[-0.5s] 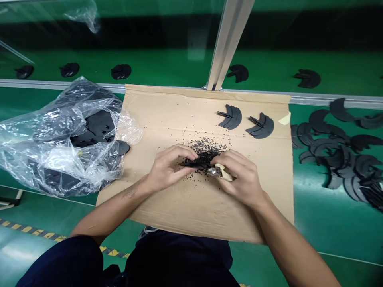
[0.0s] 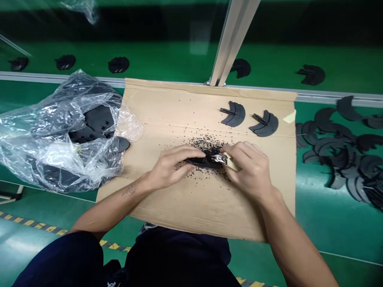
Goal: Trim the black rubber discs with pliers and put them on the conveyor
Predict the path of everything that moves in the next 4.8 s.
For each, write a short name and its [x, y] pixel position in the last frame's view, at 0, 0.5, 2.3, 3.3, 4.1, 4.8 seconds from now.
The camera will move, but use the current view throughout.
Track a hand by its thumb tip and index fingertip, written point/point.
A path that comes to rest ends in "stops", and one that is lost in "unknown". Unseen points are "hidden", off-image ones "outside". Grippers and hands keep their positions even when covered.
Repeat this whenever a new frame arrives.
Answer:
cream-handled cutting pliers: [224, 159] [220, 164] [229, 162] [240, 154] [234, 161] [232, 165]
black layered rubber disc: [203, 163] [203, 166] hidden [131, 71] stops
black crescent rubber piece: [241, 68] [241, 68] [241, 68] [216, 148] [212, 164] [210, 165]
small black rubber disc: [121, 144] [121, 144] hidden [121, 141] [197, 162] [194, 163]
left hand: [192, 161]/[206, 155] [194, 164]/[207, 159] [230, 62]/[225, 55] [122, 143]/[123, 137] [187, 164]/[205, 165] [198, 166]/[205, 144]
right hand: [227, 154]/[219, 152] [219, 156]/[216, 153] [234, 163]/[233, 160] [218, 150]/[238, 160] [215, 163]/[224, 167] [210, 164]/[218, 168]

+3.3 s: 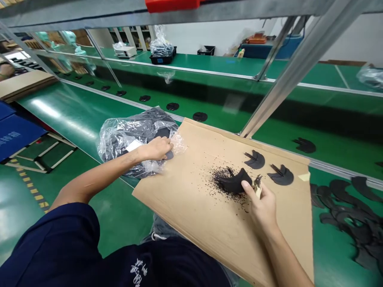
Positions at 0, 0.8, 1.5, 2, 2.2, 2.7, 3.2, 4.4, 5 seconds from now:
cream-handled cutting pliers: [258, 187] [253, 192] [250, 195] [245, 197] [248, 198] [244, 201] [242, 204] [242, 203] [253, 196]
black crescent rubber piece: [236, 183] [230, 195] [228, 196] [223, 201] [223, 199] [221, 195] [221, 197] [214, 207] [216, 191]
small black rubber disc: [168, 154] [231, 180] [226, 180] [224, 186] [226, 185] hidden hidden hidden hidden
left hand: [166, 155]/[169, 152] [218, 182]/[231, 187] [223, 189]/[232, 174] [224, 195]/[236, 184] [224, 193]/[230, 182] [226, 191]/[230, 184] [226, 191]/[232, 185] [227, 197]/[225, 198] [227, 189]/[226, 180]
right hand: [242, 179]/[255, 193] [239, 187]/[243, 196] [234, 188]/[238, 196] [231, 189]/[233, 192] [232, 190]/[235, 192] [231, 195]/[231, 193] [229, 197]/[229, 195] [226, 199]/[227, 197] [237, 190]/[242, 186]

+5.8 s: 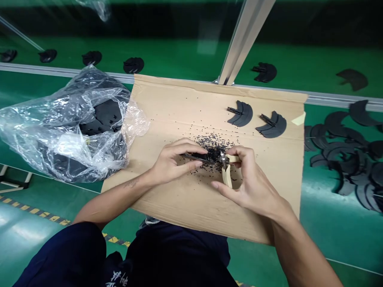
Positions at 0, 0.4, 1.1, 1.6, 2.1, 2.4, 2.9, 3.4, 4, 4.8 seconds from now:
cream-handled cutting pliers: [227, 166] [223, 163] [221, 161] [223, 157] [226, 158] [212, 174] [225, 159] [222, 163] [221, 165] [230, 161]
black crescent rubber piece: [196, 157] [197, 157] [197, 159] [194, 156] [192, 151] [199, 153] [202, 162] [204, 166] [203, 168] [205, 165]
left hand: [204, 163]/[208, 153] [201, 161]/[207, 151] [199, 161]/[208, 152] [201, 160]/[208, 149] [197, 153]/[199, 142] [200, 159]/[201, 148] [193, 158]/[207, 152] [195, 161]/[211, 157] [195, 163]/[210, 156] [196, 164]/[207, 156]
right hand: [212, 178]/[224, 151] [218, 168]/[218, 148] [221, 162]/[221, 151] [222, 160]/[220, 146] [223, 161]/[223, 147] [210, 177]/[207, 163] [226, 163]/[223, 148] [223, 164]/[220, 152] [224, 164]/[220, 153] [227, 162]/[225, 150]

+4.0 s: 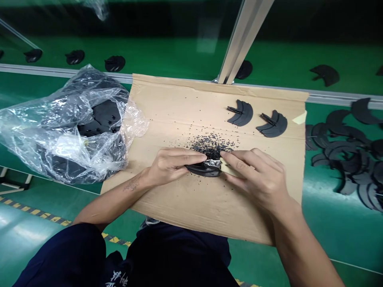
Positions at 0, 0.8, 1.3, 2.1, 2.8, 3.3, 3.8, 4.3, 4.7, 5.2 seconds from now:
cream-handled cutting pliers: [221, 165] [231, 161] [232, 154] [233, 156] [231, 171] [255, 153] [253, 152] [245, 156] [241, 157] [241, 158]
black crescent rubber piece: [203, 169] [205, 166] [192, 126] [171, 96] [146, 60] stops
black crescent rubber piece: [244, 69] [244, 69] [244, 69] [244, 69] [212, 151] [222, 144] [219, 147] [218, 154] [216, 154] [214, 156]
small black rubber disc: hidden hidden hidden hidden hidden hidden [185, 135] [203, 152] [203, 152] [201, 156]
left hand: [195, 164]/[210, 157] [196, 165]/[207, 157] [184, 118]/[196, 119] unknown
right hand: [224, 165]/[221, 153] [228, 162]/[226, 150] [232, 156]/[230, 145] [231, 160]/[231, 147] [214, 166]/[216, 161] [227, 152]/[247, 163] [228, 154]/[244, 162] [220, 157]/[228, 158] [217, 159]/[226, 158] [216, 161]/[224, 157]

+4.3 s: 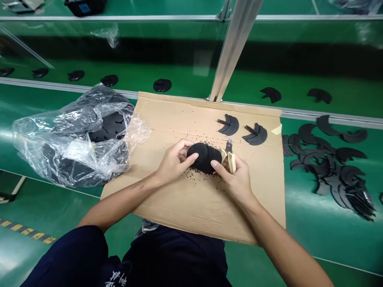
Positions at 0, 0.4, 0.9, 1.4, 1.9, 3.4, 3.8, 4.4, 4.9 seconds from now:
cream-handled cutting pliers: [230, 158] [227, 159] [227, 160] [223, 171] [223, 174] [219, 173] [220, 171] [222, 173] [222, 176]
black crescent rubber piece: [211, 160] [209, 160] [207, 162] [200, 166] [203, 172] [198, 169] [199, 166] [197, 168] [198, 172]
left hand: [198, 154]/[195, 149] [197, 155]/[197, 148] [198, 157]/[201, 151] [202, 168]/[204, 155] [199, 168]/[207, 161] [202, 170]/[206, 160] [201, 167]/[204, 158] [201, 169]/[200, 152] [202, 175]/[204, 161]
right hand: [210, 159]/[218, 160] [207, 160]/[216, 161] [207, 162]/[214, 160] [208, 167]/[209, 165] [208, 170]/[207, 169] [206, 171]/[203, 168] [205, 169]/[205, 166] [205, 171]/[205, 168] [207, 172]/[206, 170]

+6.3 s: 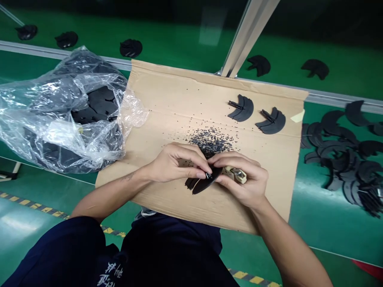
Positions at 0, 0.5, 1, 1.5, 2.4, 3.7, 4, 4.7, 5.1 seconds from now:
cream-handled cutting pliers: [236, 175] [235, 166] [226, 158] [225, 160] [215, 181] [231, 154] [224, 151] [218, 154] [238, 156]
black crescent rubber piece: [203, 180] [204, 164] [200, 156] [199, 158] [208, 158] [205, 152] [190, 73] [180, 52] [174, 39]
black crescent rubber piece: [260, 65] [260, 65] [260, 65] [260, 65] [260, 65] [260, 65] [260, 65] [260, 65] [210, 114]
left hand: [209, 175]/[211, 173] [211, 176]/[220, 157] [206, 162]/[213, 152] [208, 163]/[215, 153] [197, 152]/[213, 150] [200, 153]/[206, 143] [183, 68]/[191, 74] unknown
right hand: [212, 175]/[212, 167] [214, 163]/[217, 158] [222, 155]/[222, 147] [228, 150]/[226, 153] [215, 168]/[214, 167] [236, 148]/[230, 149] [229, 149]/[228, 147] [225, 152]/[223, 147] [229, 153]/[232, 134]

